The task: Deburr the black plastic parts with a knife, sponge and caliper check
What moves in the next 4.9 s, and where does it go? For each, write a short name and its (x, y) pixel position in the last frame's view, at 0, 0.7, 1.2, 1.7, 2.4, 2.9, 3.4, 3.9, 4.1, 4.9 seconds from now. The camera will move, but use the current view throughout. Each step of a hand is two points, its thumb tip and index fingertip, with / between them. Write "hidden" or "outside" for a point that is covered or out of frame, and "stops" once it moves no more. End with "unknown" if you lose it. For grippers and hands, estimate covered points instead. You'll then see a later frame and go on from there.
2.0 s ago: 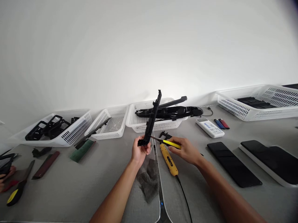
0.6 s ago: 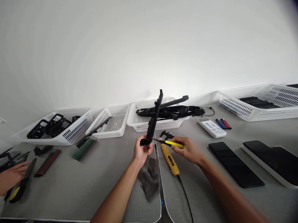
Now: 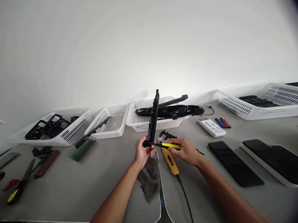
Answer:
long black plastic trim part: (154, 118) (153, 119) (151, 119) (147, 119) (145, 119) (145, 120) (144, 120) (135, 121) stops
yellow and black utility knife: (167, 146) (171, 141) (165, 142) (168, 139) (167, 140) (169, 141) (163, 145) (163, 146) (164, 146) (166, 144)
left hand: (147, 137)/(152, 140) (146, 138)/(154, 135) (151, 140)/(156, 136) (156, 140)/(157, 140) (155, 140)/(156, 140) (155, 140)/(156, 138) (150, 136)/(153, 143) stops
right hand: (168, 148)/(167, 150) (171, 144)/(170, 146) (166, 144)/(165, 146) (168, 143)/(167, 144) (169, 143)/(167, 144) (169, 142)/(169, 144) (163, 149)/(158, 141) (164, 150)/(163, 148) (165, 149)/(165, 148) (166, 148)/(168, 150)

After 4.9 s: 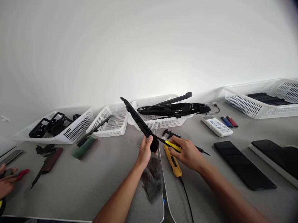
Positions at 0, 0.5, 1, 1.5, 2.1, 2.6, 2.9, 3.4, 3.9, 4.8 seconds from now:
long black plastic trim part: (138, 120) (149, 122) (149, 124) (151, 127) (155, 128) (157, 130) (156, 129) (157, 130) (153, 130) (156, 135)
yellow and black utility knife: (169, 144) (171, 142) (169, 143) (173, 143) (170, 141) (171, 139) (171, 141) (171, 138) (173, 137) (174, 136)
left hand: (154, 135)/(155, 139) (158, 139)/(156, 144) (158, 138)/(158, 143) (160, 143)/(157, 146) (162, 146)/(158, 147) (162, 147)/(159, 148) (162, 146)/(159, 147) (163, 147)/(161, 148) (160, 144)/(157, 145) (160, 142)/(161, 139)
right hand: (169, 147)/(171, 149) (170, 145)/(171, 147) (170, 146)/(171, 148) (174, 147)/(170, 146) (172, 142)/(169, 139) (173, 140)/(169, 138) (173, 142)/(168, 140) (172, 140)/(168, 137) (175, 140)/(171, 138) (175, 138)/(172, 136)

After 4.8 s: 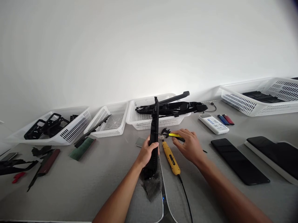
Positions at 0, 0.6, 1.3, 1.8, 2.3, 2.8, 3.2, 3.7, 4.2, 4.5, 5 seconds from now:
yellow and black utility knife: (172, 134) (172, 134) (173, 133) (172, 134) (171, 136) (169, 138) (166, 141) stops
left hand: (159, 141)/(160, 138) (155, 137)/(162, 137) (154, 137)/(162, 137) (154, 137)/(161, 137) (159, 139)/(160, 138) (160, 140)/(159, 138) (160, 140)/(157, 138) (159, 139)/(156, 136) (158, 140)/(156, 138) (157, 139)/(155, 138) (155, 137)/(157, 139)
right hand: (173, 137)/(170, 135) (173, 136)/(170, 134) (174, 135)/(171, 133) (174, 136)/(170, 134) (170, 139)/(167, 136) (168, 141)/(165, 139) (166, 144)/(163, 144) stops

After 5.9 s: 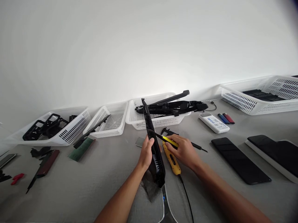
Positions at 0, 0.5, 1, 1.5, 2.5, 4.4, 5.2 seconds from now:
long black plastic trim part: (153, 139) (154, 144) (155, 148) (155, 152) (155, 152) (153, 154) (163, 155)
yellow and black utility knife: (167, 139) (168, 139) (172, 135) (172, 135) (171, 139) (173, 135) (171, 137)
left hand: (154, 137)/(158, 138) (154, 135)/(156, 144) (156, 138)/(155, 146) (159, 140)/(158, 147) (159, 141)/(159, 144) (152, 136)/(158, 133) (162, 140)/(164, 138)
right hand: (166, 142)/(164, 142) (169, 140)/(166, 139) (172, 138)/(169, 137) (173, 138)/(169, 134) (172, 140)/(168, 139) (172, 137)/(169, 134) (168, 140)/(167, 141)

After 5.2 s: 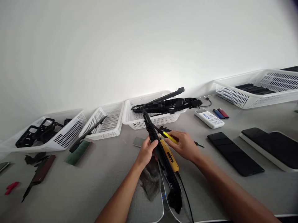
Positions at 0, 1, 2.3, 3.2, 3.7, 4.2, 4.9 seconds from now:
long black plastic trim part: (161, 154) (163, 159) (167, 158) (163, 149) (161, 150) (148, 165) (145, 166)
yellow and black utility knife: (168, 136) (163, 144) (162, 138) (163, 142) (163, 143) (163, 140) (167, 137)
left hand: (159, 139)/(161, 137) (148, 133)/(153, 130) (141, 131)/(149, 134) (143, 132)/(148, 136) (140, 131)/(147, 135) (141, 130)/(147, 140) (142, 131)/(149, 138)
right hand: (165, 138)/(164, 139) (160, 147)/(162, 152) (161, 141)/(165, 144) (161, 143)/(170, 150) (160, 145)/(170, 149) (161, 142)/(174, 146) (168, 143)/(176, 143)

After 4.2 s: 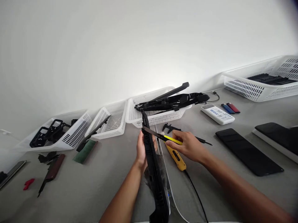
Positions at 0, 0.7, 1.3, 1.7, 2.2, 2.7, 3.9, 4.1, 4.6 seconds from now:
yellow and black utility knife: (168, 138) (171, 135) (168, 135) (167, 134) (172, 126) (173, 130) (178, 123) stops
left hand: (144, 129)/(151, 138) (145, 129)/(152, 136) (149, 131)/(157, 137) (149, 131)/(157, 137) (148, 131)/(157, 142) (150, 132)/(158, 144) stops
right hand: (165, 141)/(179, 144) (173, 141)/(181, 141) (176, 141)/(172, 138) (175, 141)/(170, 138) (178, 134)/(169, 127) (180, 136)/(172, 132) (177, 128)/(177, 127) stops

